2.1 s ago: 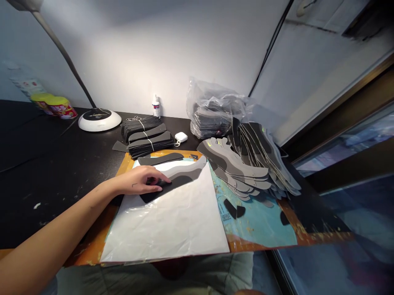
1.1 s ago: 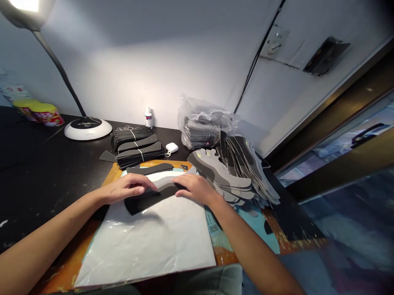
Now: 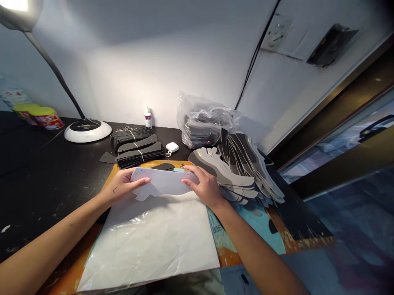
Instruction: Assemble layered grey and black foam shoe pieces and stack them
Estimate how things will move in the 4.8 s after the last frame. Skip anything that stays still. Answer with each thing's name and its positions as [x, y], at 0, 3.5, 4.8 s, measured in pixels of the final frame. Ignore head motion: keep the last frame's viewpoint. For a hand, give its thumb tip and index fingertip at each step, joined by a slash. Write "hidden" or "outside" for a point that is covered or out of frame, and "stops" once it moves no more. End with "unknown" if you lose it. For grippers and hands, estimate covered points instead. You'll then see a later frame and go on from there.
left hand: [151, 179]/[147, 181] [137, 164]/[137, 167] [143, 169]/[142, 172]
right hand: [182, 180]/[183, 168] [174, 201]/[167, 186] [173, 179]/[177, 175]

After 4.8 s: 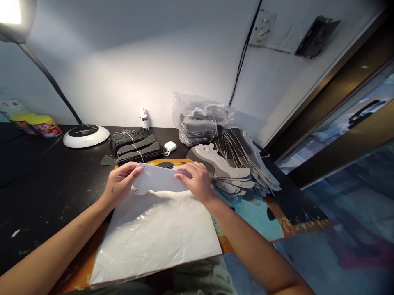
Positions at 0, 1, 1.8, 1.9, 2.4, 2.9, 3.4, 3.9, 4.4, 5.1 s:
layered grey and black shoe piece: [163, 179] [169, 172] [165, 162] [165, 161] [165, 160] [163, 179] [161, 183] [164, 190] stops
left hand: [143, 168]/[142, 172] [135, 155]/[148, 163] [139, 161]/[143, 159] [139, 161]/[143, 159] [140, 161]/[144, 160] [152, 182]/[154, 168] [150, 201]/[154, 189] [146, 204]/[154, 193] [148, 203]/[157, 198] [150, 199]/[157, 200]
right hand: [172, 175]/[176, 171] [182, 180]/[172, 185] [184, 170]/[181, 163] [186, 170]/[181, 164] [187, 171]/[180, 163] [174, 183]/[169, 178] [170, 192]/[162, 187] [169, 200]/[163, 194] [168, 199]/[181, 201] [168, 187]/[180, 194]

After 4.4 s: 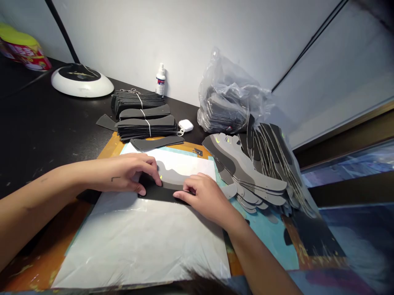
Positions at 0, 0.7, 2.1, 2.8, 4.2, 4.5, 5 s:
layered grey and black shoe piece: [175, 184] [174, 182] [176, 187] [177, 187] [180, 188] stops
left hand: [148, 191]/[160, 186] [152, 187]/[160, 188] [151, 190]/[154, 183] [154, 188]/[157, 186] [156, 196]/[167, 193] [162, 199]/[167, 193] [162, 199]/[175, 195]
right hand: [174, 191]/[189, 198] [181, 179]/[192, 191] [187, 195]/[198, 200] [190, 194]/[198, 199] stops

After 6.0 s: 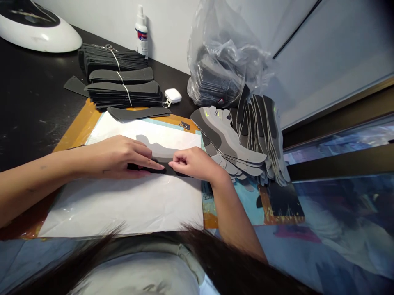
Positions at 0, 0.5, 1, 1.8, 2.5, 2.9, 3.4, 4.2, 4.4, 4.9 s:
layered grey and black shoe piece: [164, 159] [164, 158] [168, 158] [167, 159] [161, 140] [161, 136] [161, 133] [158, 131] [157, 131] [155, 124]
left hand: [148, 170]/[163, 172] [151, 173]/[163, 167] [151, 173]/[164, 167] [148, 174]/[162, 168] [144, 160]/[158, 140] [133, 122]/[130, 111] [127, 116]/[125, 101] [122, 106]/[115, 90] [122, 106]/[115, 90] [116, 101]/[104, 88]
right hand: [172, 164]/[179, 170] [171, 165]/[181, 170] [175, 167]/[191, 170] [179, 178]/[191, 171] [174, 152]/[172, 150] [189, 132]/[187, 124] [191, 129]/[189, 126] [186, 132]/[188, 119] [185, 132]/[187, 125] [185, 133]/[193, 119]

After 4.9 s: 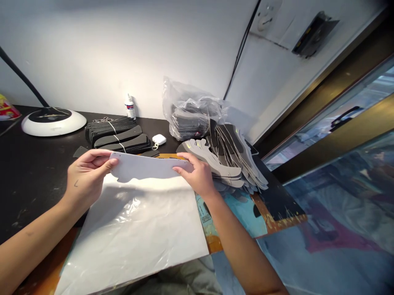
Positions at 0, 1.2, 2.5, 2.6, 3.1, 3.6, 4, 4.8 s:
layered grey and black shoe piece: [148, 168] [141, 192] [144, 199] [144, 200] [145, 199] stops
left hand: [120, 161]/[110, 154] [151, 182]/[149, 168] [157, 205]/[159, 183] [157, 206]/[155, 189] [156, 205]/[161, 197] [155, 205]/[160, 200] [155, 204]/[162, 199] [156, 205]/[165, 196]
right hand: [173, 168]/[176, 156] [154, 183]/[159, 184] [158, 185]/[157, 181] [159, 186]/[157, 182] [158, 188]/[159, 188] [161, 189]/[160, 189] stops

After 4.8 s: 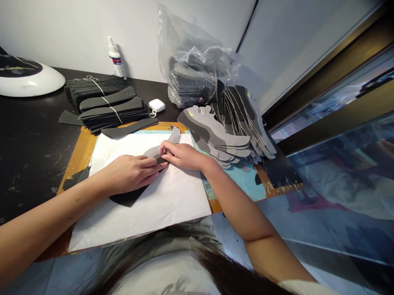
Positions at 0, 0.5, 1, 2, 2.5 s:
left hand: [158, 172]/[167, 164] [157, 172]/[168, 166] [158, 173]/[167, 166] [154, 168]/[163, 161] [149, 157]/[158, 147]
right hand: [165, 156]/[161, 156] [166, 156]/[165, 155] [166, 158]/[163, 158] [164, 158]/[169, 155] [166, 162]/[164, 157]

